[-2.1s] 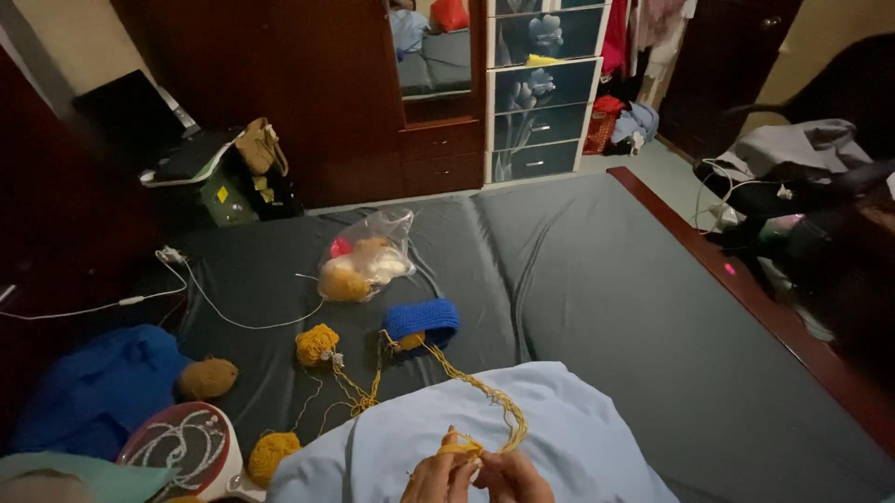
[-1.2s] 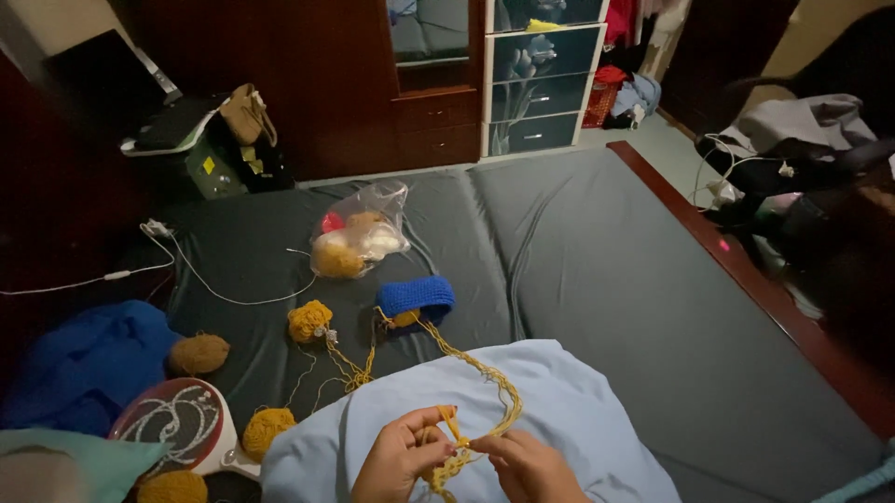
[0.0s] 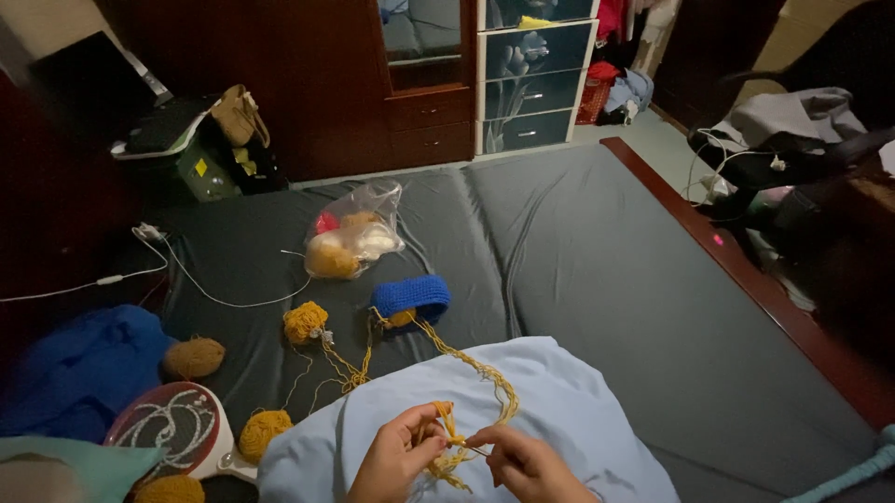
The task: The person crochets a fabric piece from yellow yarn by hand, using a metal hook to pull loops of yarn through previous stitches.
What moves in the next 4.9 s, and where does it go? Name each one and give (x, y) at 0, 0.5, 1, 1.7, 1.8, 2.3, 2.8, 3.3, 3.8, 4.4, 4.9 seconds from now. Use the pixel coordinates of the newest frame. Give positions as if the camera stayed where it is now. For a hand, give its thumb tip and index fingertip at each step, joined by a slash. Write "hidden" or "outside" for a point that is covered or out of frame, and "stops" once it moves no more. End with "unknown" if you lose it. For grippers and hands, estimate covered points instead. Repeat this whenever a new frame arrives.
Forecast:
metal crochet hook: (478, 451) (478, 450) (482, 444) (498, 455) (495, 461) (483, 462) (483, 466) (479, 467) (479, 454) stops
yellow crochet piece with trailing yarn: (450, 458) (451, 455) (456, 447) (461, 457) (467, 469) (459, 454) (465, 456) (464, 458) (460, 465) (456, 480) (453, 485)
left hand: (439, 445)/(448, 416) (440, 445)/(449, 414) (446, 449)/(454, 420) (434, 467)/(434, 470) (422, 469)/(449, 483) (451, 466)/(463, 430) (456, 483)/(473, 441) (455, 475)/(469, 451) (451, 464)/(458, 426) (440, 462)/(457, 430) (436, 461)/(452, 431)
right hand: (510, 471)/(473, 444) (507, 464)/(475, 442) (494, 451)/(478, 428) (516, 456)/(483, 435) (517, 470)/(482, 452) (515, 480)/(470, 445) (504, 481)/(477, 451) (499, 478)/(477, 460) (489, 464)/(487, 452) (491, 472)/(487, 462) (491, 475)/(495, 476)

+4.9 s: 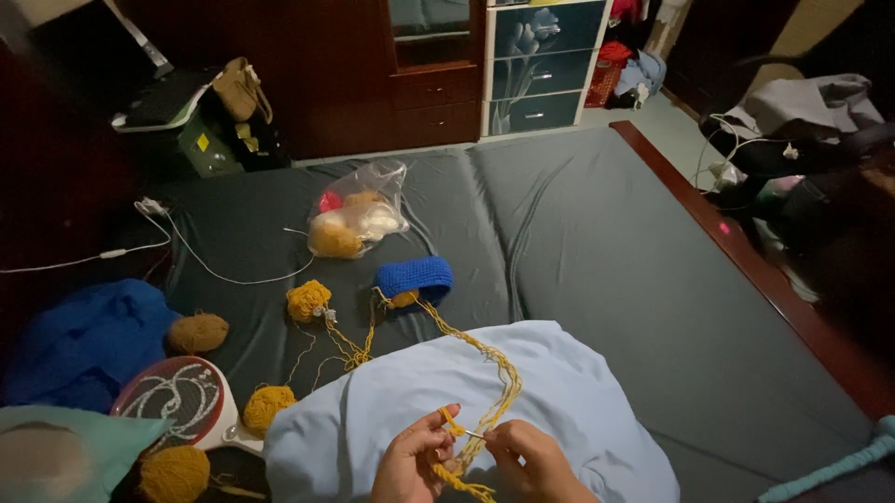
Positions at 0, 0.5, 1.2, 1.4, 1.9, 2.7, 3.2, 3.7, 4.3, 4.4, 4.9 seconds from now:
yellow crochet piece with trailing yarn: (454, 462) (453, 463) (452, 461) (452, 459) (463, 450) (461, 447) (460, 444) stops
left hand: (438, 439)/(454, 410) (435, 441)/(455, 413) (437, 449)/(459, 417) (433, 453)/(457, 423) (450, 467)/(472, 436) (454, 453)/(463, 424) (461, 455)/(461, 421) (449, 450)/(462, 440) (445, 445)/(462, 432) (445, 445)/(462, 430) (439, 450)/(457, 439)
right hand: (492, 453)/(496, 455) (497, 459)/(495, 460) (501, 463)/(499, 464) (499, 465)/(491, 461) (503, 458)/(477, 426) (504, 468)/(475, 436) (495, 442)/(476, 425) (500, 453)/(479, 435) (500, 463)/(470, 442) stops

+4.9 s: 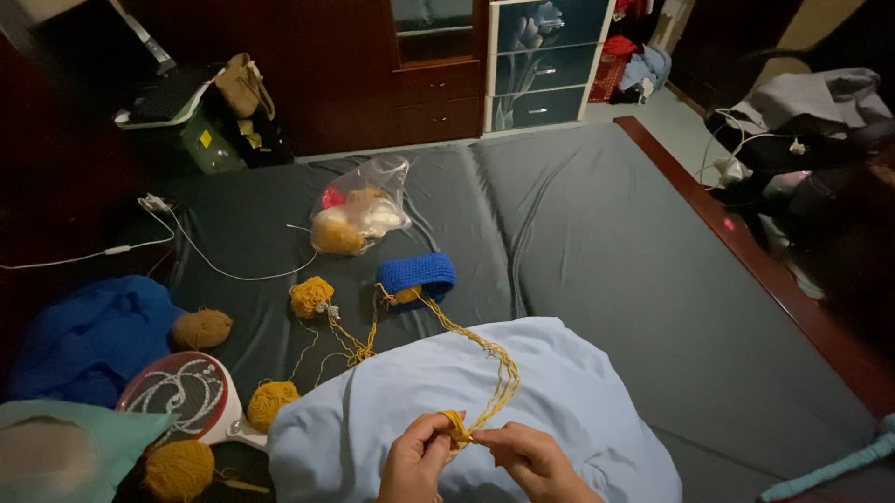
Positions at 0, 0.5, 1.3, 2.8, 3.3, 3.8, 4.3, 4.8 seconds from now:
metal crochet hook: (481, 442) (491, 435) (483, 440) (480, 444) (487, 441) (479, 444) (493, 445) (507, 434)
yellow crochet piece with trailing yarn: (460, 435) (466, 435) (460, 445) (466, 439) (466, 438) (461, 440) (468, 455) (475, 451)
left hand: (442, 444)/(460, 433) (447, 461)/(464, 426) (438, 448)/(462, 418) (453, 438)/(475, 422) (452, 447)/(461, 416) (452, 460)/(456, 434) (465, 477)/(474, 427) (465, 472)/(474, 428)
right hand: (506, 463)/(475, 438) (507, 446)/(487, 425) (496, 447)/(478, 430) (490, 446)/(479, 442) (501, 446)/(479, 430) (504, 457)/(480, 445) (488, 440)/(474, 441) (490, 415)/(500, 423)

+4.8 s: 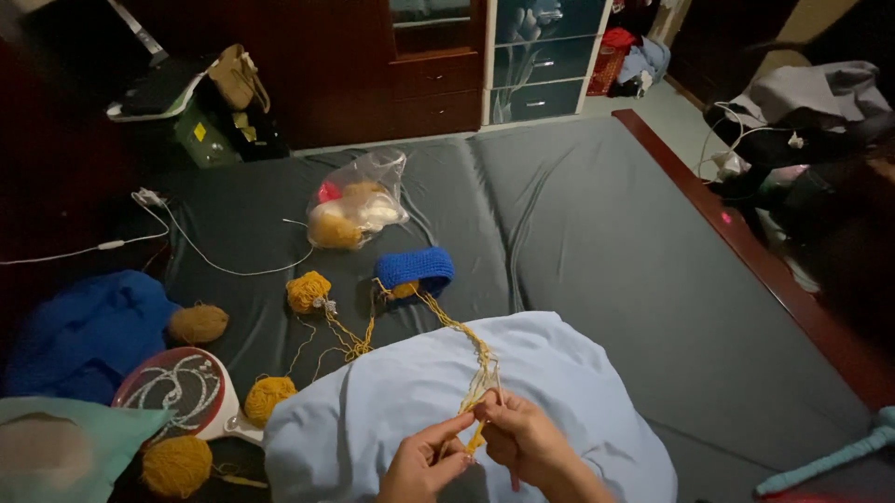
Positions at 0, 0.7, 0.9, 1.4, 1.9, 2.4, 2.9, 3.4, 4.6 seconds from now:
metal crochet hook: (505, 426) (515, 404) (516, 403) (515, 387) (488, 422) (481, 439) (478, 441) (476, 440) (484, 434)
left hand: (463, 463)/(471, 420) (460, 458)/(471, 422) (461, 458)/(472, 422) (460, 459)/(470, 424) (443, 445)/(458, 424) (448, 447)/(464, 428) (445, 450)/(463, 430) (451, 450)/(467, 432) (463, 460)/(471, 432)
right hand: (487, 407)/(497, 415) (498, 387)/(493, 401) (497, 387)/(498, 400) (497, 386)/(496, 398) (499, 434)/(496, 416) (496, 445)/(494, 420) (484, 469)/(470, 430) (492, 455)/(470, 435) (507, 453)/(478, 417)

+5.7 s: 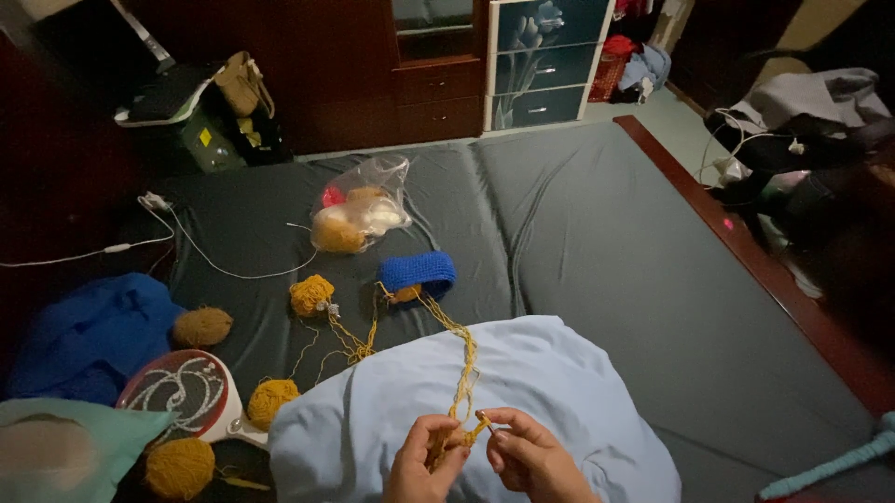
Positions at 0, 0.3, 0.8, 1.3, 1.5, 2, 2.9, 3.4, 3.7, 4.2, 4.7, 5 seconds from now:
metal crochet hook: (489, 429) (491, 431) (488, 417) (483, 421) (488, 418) (483, 415) (473, 438) stops
yellow crochet piece with trailing yarn: (468, 437) (472, 439) (475, 465) (473, 470) (473, 461) (472, 436) (456, 452) (454, 447) stops
left hand: (460, 457)/(456, 429) (473, 462)/(468, 435) (410, 441)/(410, 404) (469, 467)/(447, 440) (443, 468)/(467, 446) (466, 454)/(469, 413) (445, 466)/(458, 412) (452, 455)/(447, 405) (447, 461)/(452, 410) (448, 458)/(446, 407) (444, 457)/(443, 406) (437, 455)/(446, 407)
right hand: (500, 433)/(484, 416) (488, 435)/(484, 427) (480, 427)/(483, 444) (481, 434)/(485, 449) (484, 427)/(481, 441) (497, 433)/(475, 409) (483, 451)/(473, 439) stops

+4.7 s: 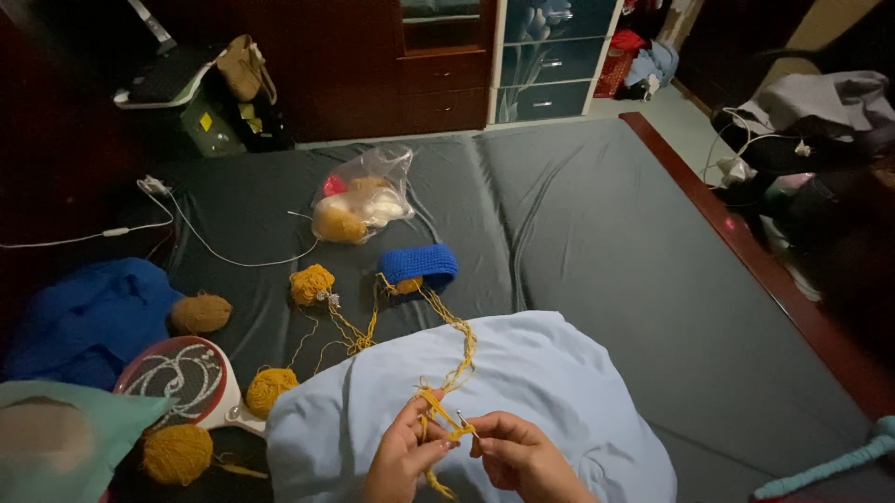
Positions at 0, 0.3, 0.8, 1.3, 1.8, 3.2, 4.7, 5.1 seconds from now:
metal crochet hook: (471, 429) (470, 431) (477, 432) (474, 449) (475, 456) (473, 451) (469, 456) (472, 465)
yellow crochet piece with trailing yarn: (449, 439) (448, 441) (450, 439) (446, 444) (446, 447) (449, 444) (449, 450) (451, 457)
left hand: (443, 446)/(443, 397) (435, 444)/(445, 398) (445, 444)/(444, 394) (443, 455)/(442, 399) (440, 462)/(450, 406) (446, 464)/(453, 407) (449, 463)/(450, 412) (445, 470)/(455, 417)
right hand: (482, 441)/(471, 428) (482, 439)/(471, 429) (488, 444)/(476, 431) (496, 464)/(461, 444) (508, 472)/(466, 453) (503, 466)/(471, 452) (498, 463)/(471, 461) (497, 477)/(473, 474)

